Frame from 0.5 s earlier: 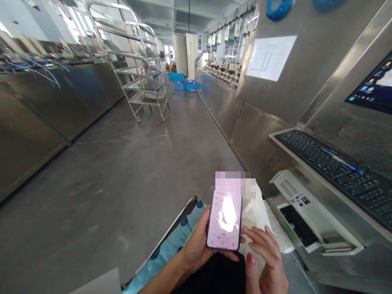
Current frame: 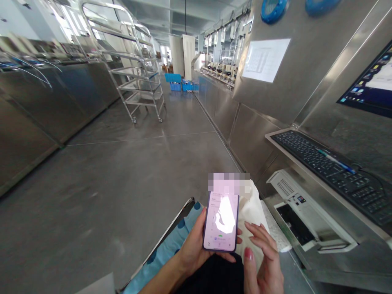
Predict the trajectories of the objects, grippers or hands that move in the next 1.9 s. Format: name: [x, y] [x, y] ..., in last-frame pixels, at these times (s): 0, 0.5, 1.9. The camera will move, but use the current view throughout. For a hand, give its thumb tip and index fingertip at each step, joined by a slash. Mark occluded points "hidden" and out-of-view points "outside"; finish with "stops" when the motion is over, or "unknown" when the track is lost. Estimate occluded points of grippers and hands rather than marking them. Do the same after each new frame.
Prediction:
right hand: [247, 251]/[249, 241] [224, 251]/[241, 221] [234, 239]/[235, 224]

